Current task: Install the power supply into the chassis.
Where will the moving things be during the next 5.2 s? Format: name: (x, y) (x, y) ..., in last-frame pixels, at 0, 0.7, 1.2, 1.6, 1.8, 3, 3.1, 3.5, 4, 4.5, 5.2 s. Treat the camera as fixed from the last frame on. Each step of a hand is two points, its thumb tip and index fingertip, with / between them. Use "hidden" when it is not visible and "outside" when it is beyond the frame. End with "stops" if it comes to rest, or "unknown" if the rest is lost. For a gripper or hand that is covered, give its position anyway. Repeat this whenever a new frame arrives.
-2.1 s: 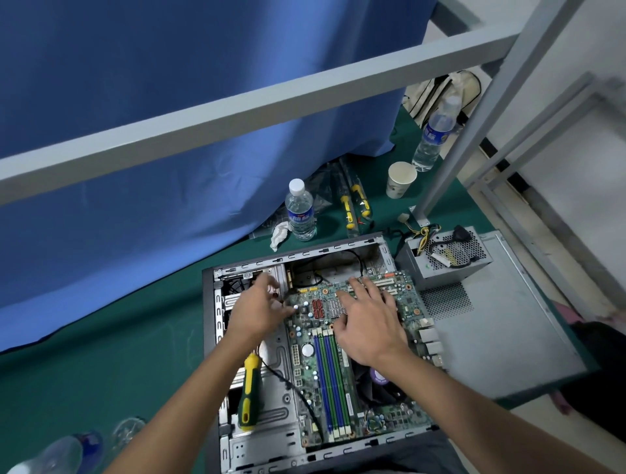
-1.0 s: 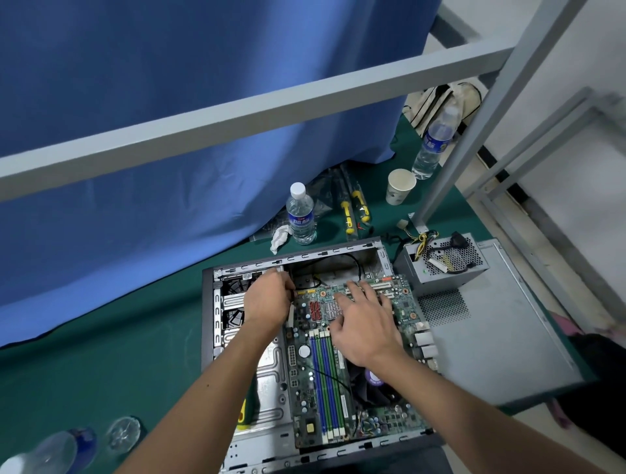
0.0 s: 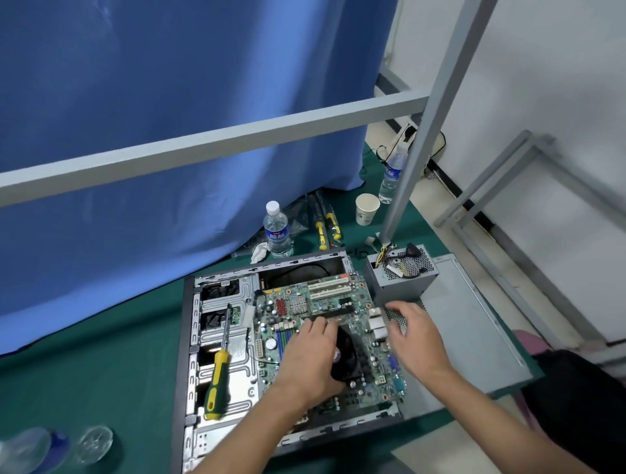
green motherboard with CPU fan: (328, 347) (315, 311) stops
short black cable with plug and white tag: (401, 262) (401, 262) (408, 257) (403, 285) (399, 290) (365, 325) (362, 325) (351, 334) (354, 326) (348, 327) (353, 333)
left hand: (341, 376)/(335, 317) (327, 342)/(319, 285) (335, 337)/(322, 274) (399, 300)/(402, 303) (386, 291)/(394, 302) (347, 323)/(349, 334) (345, 324)/(346, 336) (333, 335)/(335, 346) (338, 331)/(339, 344) (334, 328)/(336, 341) (344, 329)/(345, 342)
right hand: (392, 320)/(386, 303) (421, 287)/(408, 259) (413, 260)/(406, 256) (425, 261)/(418, 261) (420, 282)/(413, 283) (387, 330)/(379, 333) (384, 332)/(377, 331) (377, 347)/(367, 338) (375, 329)/(381, 324) (371, 333)/(366, 321) (372, 331)/(366, 325)

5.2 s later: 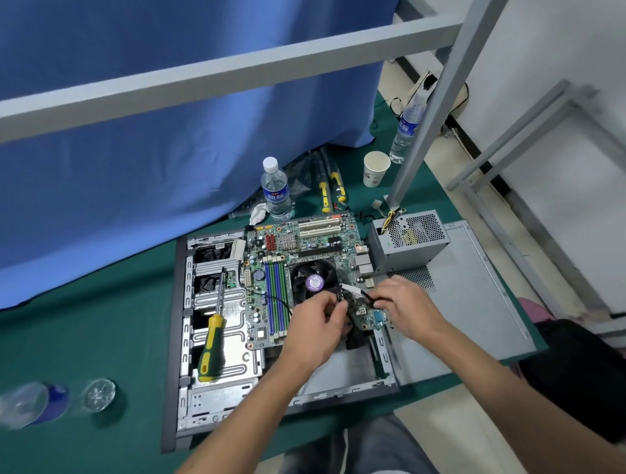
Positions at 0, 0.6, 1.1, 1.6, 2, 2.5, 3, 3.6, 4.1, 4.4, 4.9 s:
right hand: (374, 302)/(368, 295) (373, 304)/(367, 295) (370, 307)/(364, 300) (370, 305)/(365, 304) (368, 306)/(361, 302) (372, 297)/(374, 290) (372, 311)/(367, 305) (365, 307)/(373, 308) (372, 296)/(371, 293) (369, 302)/(369, 301) (369, 298)/(369, 294)

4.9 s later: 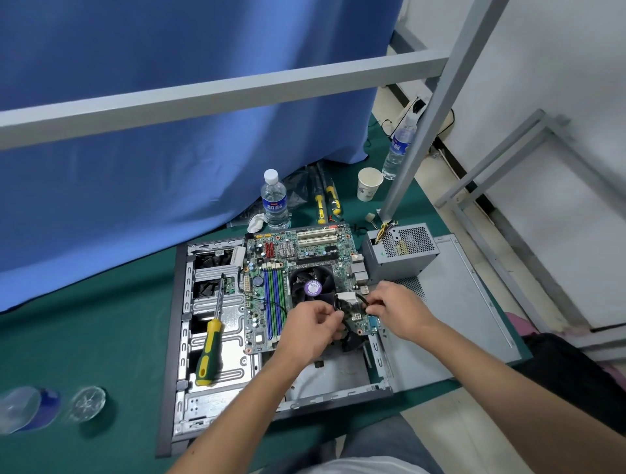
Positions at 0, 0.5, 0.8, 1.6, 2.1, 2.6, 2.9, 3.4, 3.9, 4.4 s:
right hand: (364, 304)/(364, 300) (362, 306)/(363, 303) (361, 306)/(362, 303) (360, 310)/(364, 305) (359, 312)/(363, 306) (358, 311)/(365, 307) (362, 311)/(370, 313) (366, 313)/(371, 314) (357, 313)/(365, 312) (357, 310)/(360, 304)

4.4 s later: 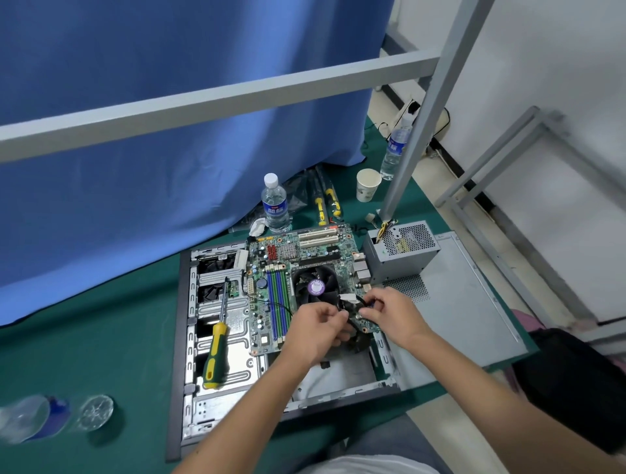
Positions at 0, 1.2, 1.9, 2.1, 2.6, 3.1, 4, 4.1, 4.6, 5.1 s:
green motherboard with CPU fan: (312, 283) (318, 280) (312, 282) (312, 282) (311, 279) (310, 276) (338, 296) (334, 298) (304, 290) (303, 298)
short black cable with plug and white tag: (352, 310) (362, 323) (365, 302) (305, 320) stops
thin black case cable with white label: (273, 303) (273, 303) (273, 303) (284, 309) (285, 300) (296, 334) hidden hidden hidden hidden
left hand: (344, 311)/(346, 321) (331, 312)/(321, 255) (296, 276)/(267, 252) (259, 272)/(236, 261) (275, 276)/(275, 279) (297, 292)/(291, 293) (325, 351)/(316, 284) (321, 349)/(311, 284) (292, 331)/(282, 288) (292, 337)/(272, 304)
right hand: (360, 308)/(363, 302) (380, 304)/(369, 307) (364, 300)/(360, 293) (362, 266)/(359, 265) (327, 279)/(324, 258) (333, 284)/(325, 266) (329, 293)/(332, 281) (319, 293)/(324, 283) (297, 296)/(302, 285) (306, 305)/(303, 292)

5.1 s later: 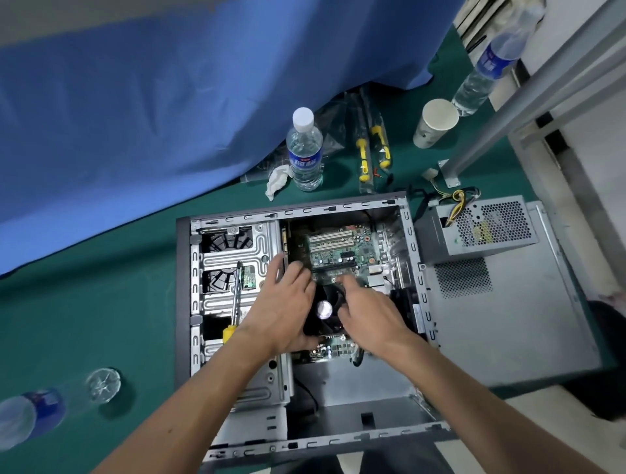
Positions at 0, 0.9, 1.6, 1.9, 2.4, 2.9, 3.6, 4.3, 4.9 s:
left hand: (323, 347)/(298, 295) (319, 340)/(307, 289) (325, 341)/(321, 288) (328, 339)/(324, 283) (328, 340)/(324, 285) (326, 336)/(326, 279) (332, 337)/(328, 282) (357, 321)/(336, 276) (342, 319)/(343, 268)
right hand: (342, 304)/(339, 283) (374, 347)/(349, 327) (370, 265)/(368, 274) (364, 258)/(353, 250) (345, 261)/(356, 236) (343, 254)/(314, 232) (390, 201)/(384, 189) (385, 196)/(384, 197) (385, 195)/(383, 196)

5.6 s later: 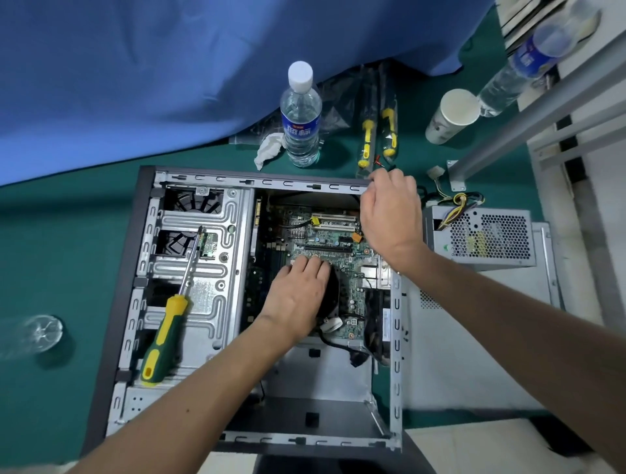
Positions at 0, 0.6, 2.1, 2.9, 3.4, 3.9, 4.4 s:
left hand: (316, 307)/(325, 260) (321, 312)/(329, 255) (309, 309)/(323, 261) (309, 310)/(321, 255) (313, 311)/(322, 258) (309, 322)/(333, 270) (329, 346)/(345, 337)

